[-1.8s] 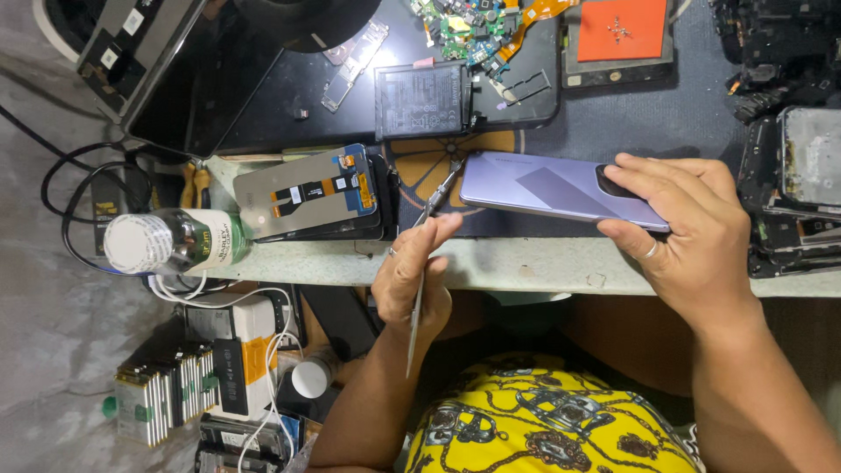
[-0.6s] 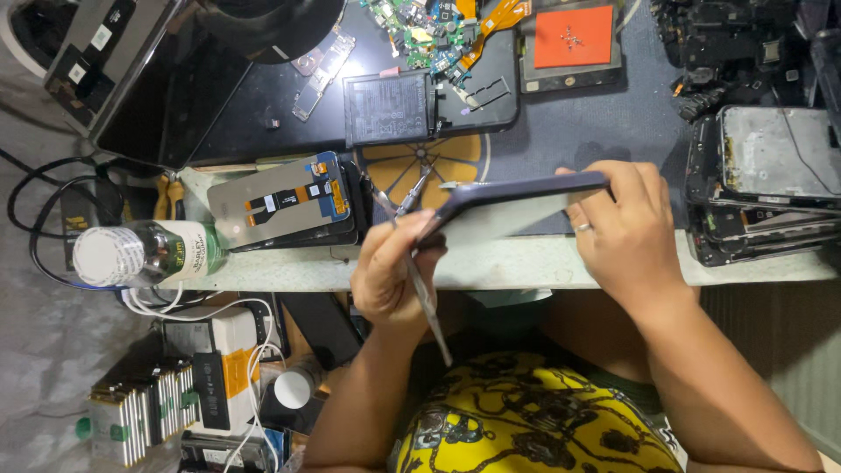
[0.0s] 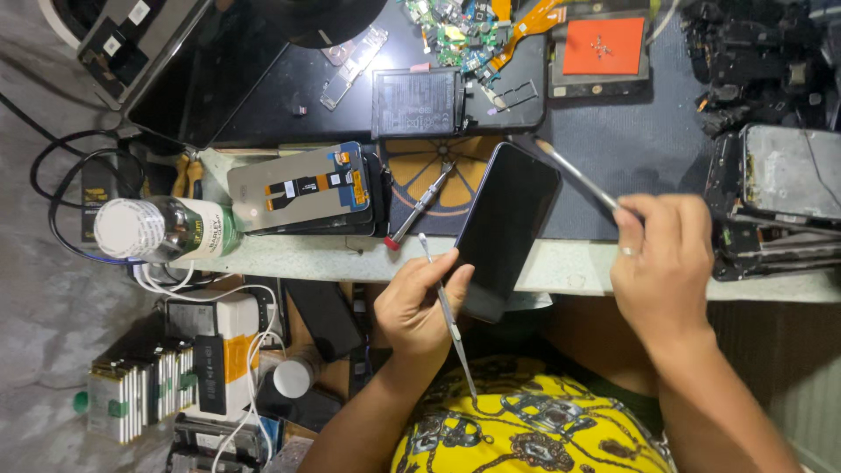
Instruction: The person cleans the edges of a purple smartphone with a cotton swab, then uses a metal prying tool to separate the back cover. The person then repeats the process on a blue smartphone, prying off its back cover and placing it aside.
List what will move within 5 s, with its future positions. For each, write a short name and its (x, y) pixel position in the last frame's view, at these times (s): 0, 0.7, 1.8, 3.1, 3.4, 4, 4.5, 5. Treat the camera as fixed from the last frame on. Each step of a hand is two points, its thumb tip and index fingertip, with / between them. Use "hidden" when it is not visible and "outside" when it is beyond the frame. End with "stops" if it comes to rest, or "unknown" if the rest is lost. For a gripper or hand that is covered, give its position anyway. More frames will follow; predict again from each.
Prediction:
purple smartphone: (505, 233) (553, 214) (553, 214) (626, 151) (648, 147) (666, 123) (668, 129) (668, 131)
metal craft knife with ribbed handle: (589, 185) (619, 207) (509, 255) (503, 248) (511, 232) (564, 240) stops
thin flat metal prying tool: (448, 318) (479, 266) (464, 201) stops
left hand: (471, 269)/(452, 249) (481, 243)/(460, 240) (499, 248)/(506, 227) (526, 217)/(528, 189) (570, 216)/(568, 171) (638, 199)/(622, 174) (643, 204)/(627, 178) (650, 211)/(629, 179)
right hand: (624, 210)/(631, 211) (654, 251)/(649, 247) (552, 288)/(555, 270) (673, 114)/(711, 75) (732, 71)/(746, 60) (741, 88)/(746, 80) (741, 98)/(745, 89) (739, 108)/(750, 90)

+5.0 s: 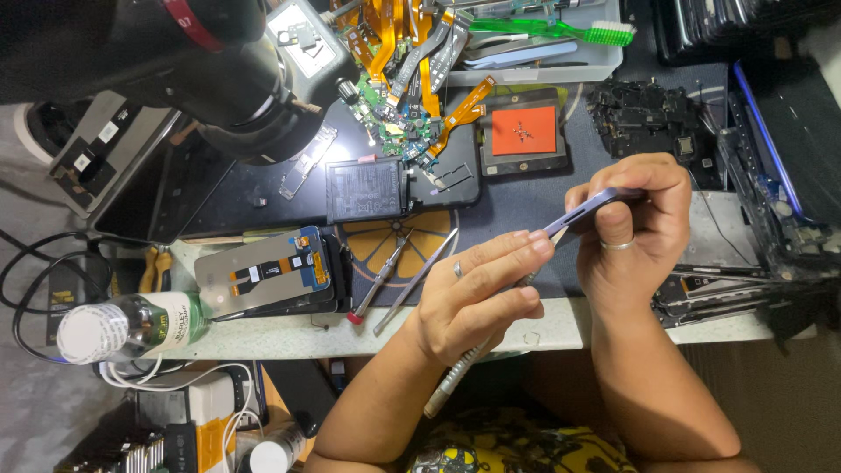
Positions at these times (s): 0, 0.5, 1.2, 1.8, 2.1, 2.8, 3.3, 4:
purple smartphone: (560, 231) (564, 226) (559, 230) (551, 235) (546, 237) (540, 242) (529, 243) (530, 248)
metal craft knife with ribbed handle: (484, 339) (519, 344) (502, 330) (517, 357) (534, 363) (522, 376) (532, 377) (532, 382)
left hand: (552, 304)/(526, 284) (569, 295)/(548, 276) (545, 273)/(535, 266) (552, 285)/(536, 284) (548, 296)/(546, 289) (543, 300)/(533, 303) (549, 301)/(533, 316) (553, 304)/(535, 323)
right hand: (608, 214)/(620, 193) (602, 213)/(618, 193) (588, 206)/(614, 195) (601, 206)/(618, 198) (602, 211)/(616, 202) (604, 215)/(610, 201) (556, 233)/(596, 185) (540, 239)/(592, 191)

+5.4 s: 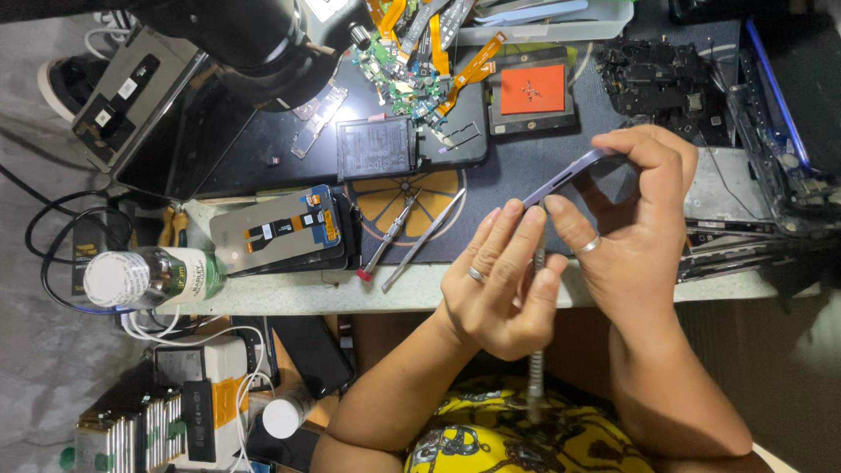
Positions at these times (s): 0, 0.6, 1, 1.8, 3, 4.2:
metal craft knife with ribbed handle: (537, 322) (520, 324) (500, 338) (527, 346) (511, 331) (537, 330)
left hand: (560, 255)/(537, 267) (549, 258)/(528, 271) (550, 265)/(520, 265) (560, 265)/(540, 267) (557, 272)/(526, 282) (556, 254)/(539, 285)
right hand: (546, 199)/(603, 152) (547, 197)/(599, 146) (552, 198)/(597, 152) (552, 205)/(595, 160) (553, 212)/(597, 162) (550, 215)/(599, 165)

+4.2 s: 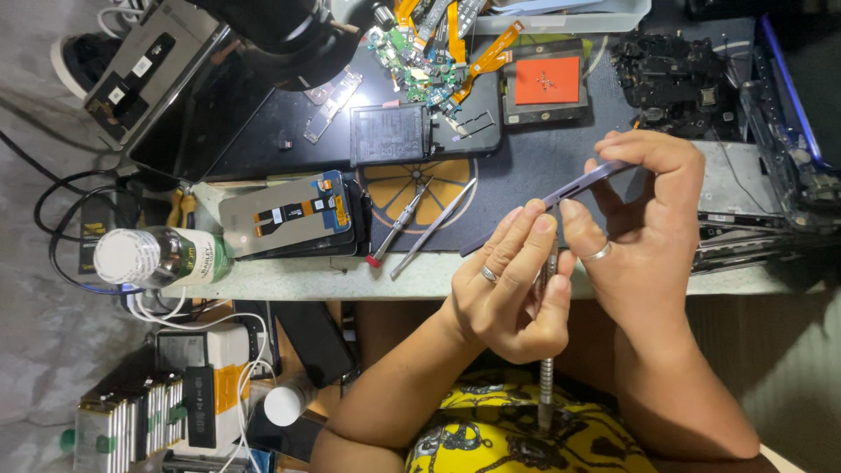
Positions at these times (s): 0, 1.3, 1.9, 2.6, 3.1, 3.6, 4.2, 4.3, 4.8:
purple smartphone: (548, 204) (543, 200) (604, 179) (714, 124) (671, 227) (548, 240) (556, 225) (581, 219) outside
blue smartphone: (808, 85) (808, 85) (808, 85) (808, 85) (808, 85) (808, 85) outside outside outside
metal craft knife with ribbed handle: (548, 322) (504, 313) (450, 235) (466, 187) (455, 202) stops
left hand: (569, 247)/(552, 277) (542, 244)/(520, 258) (458, 228)/(435, 235) (444, 204)/(442, 186) (497, 241)/(497, 210) (482, 253)/(471, 235) (483, 237)/(478, 210) (500, 237)/(496, 199) (776, 195)/(762, 107)
right hand: (563, 207)/(616, 158) (551, 198)/(604, 167) (615, 219)/(665, 195) (552, 220)/(604, 208) (519, 233)/(578, 197) (803, 147)/outside outside outside outside

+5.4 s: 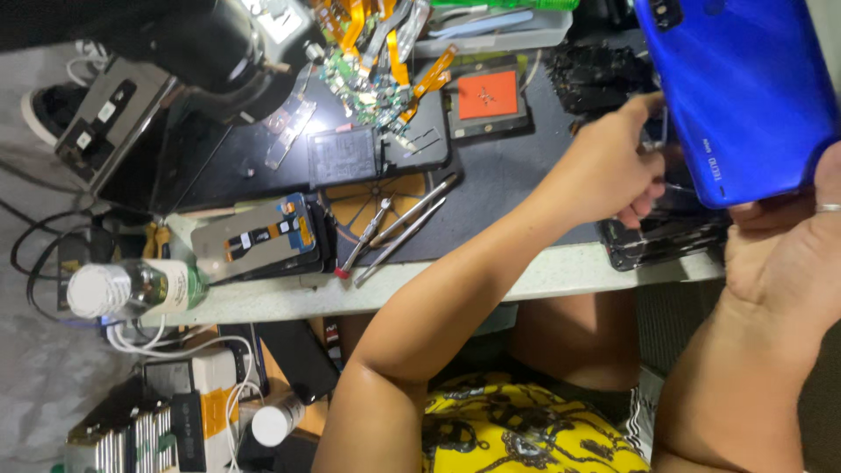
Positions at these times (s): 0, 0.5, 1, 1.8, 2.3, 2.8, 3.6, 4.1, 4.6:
purple smartphone: (668, 125) (702, 85) stops
blue smartphone: (738, 92) (503, 185) (496, 222) (488, 226) (522, 222) (528, 224) (496, 215) (506, 208) (503, 196)
left hand: (660, 157)/(660, 93) (469, 222)/(468, 172) (471, 243)/(477, 224) (468, 248)/(485, 240) (468, 241)/(477, 215) (473, 233)/(484, 208) (440, 238)/(435, 216) (448, 246)/(438, 235) (456, 244)/(437, 241)
right hand: outside/(803, 147) (562, 235)/(549, 213) (486, 261)/(522, 162) (470, 257)/(521, 156) (517, 231)/(547, 198) (513, 227)/(525, 203) (545, 214)/(539, 201) (531, 208)/(574, 166) (525, 186)/(558, 133)

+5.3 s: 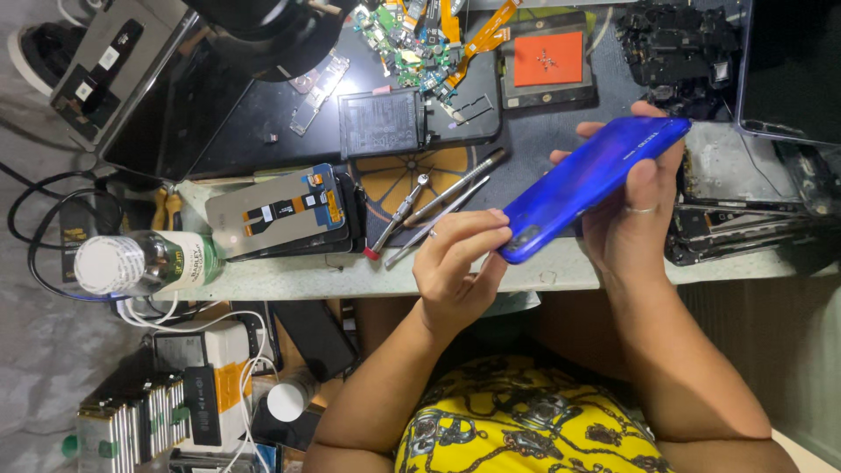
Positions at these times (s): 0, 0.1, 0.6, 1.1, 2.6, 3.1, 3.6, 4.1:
blue smartphone: (591, 187) (591, 183) (599, 208) (535, 238) (542, 204) (552, 205) (594, 160) (575, 181)
left hand: (508, 241)/(503, 227) (504, 235)/(496, 221) (526, 240)/(524, 220) (533, 263)/(522, 226) (511, 257)/(487, 266) (509, 253)/(486, 256) (540, 210)/(544, 173) (537, 223)/(543, 198)
right hand: (647, 171)/(642, 116) (631, 191)/(660, 120) (535, 256)/(735, 181) (518, 258)/(589, 173) (572, 182)/(617, 131) (570, 198)/(640, 116) (530, 212)/(674, 89) (519, 229)/(634, 118)

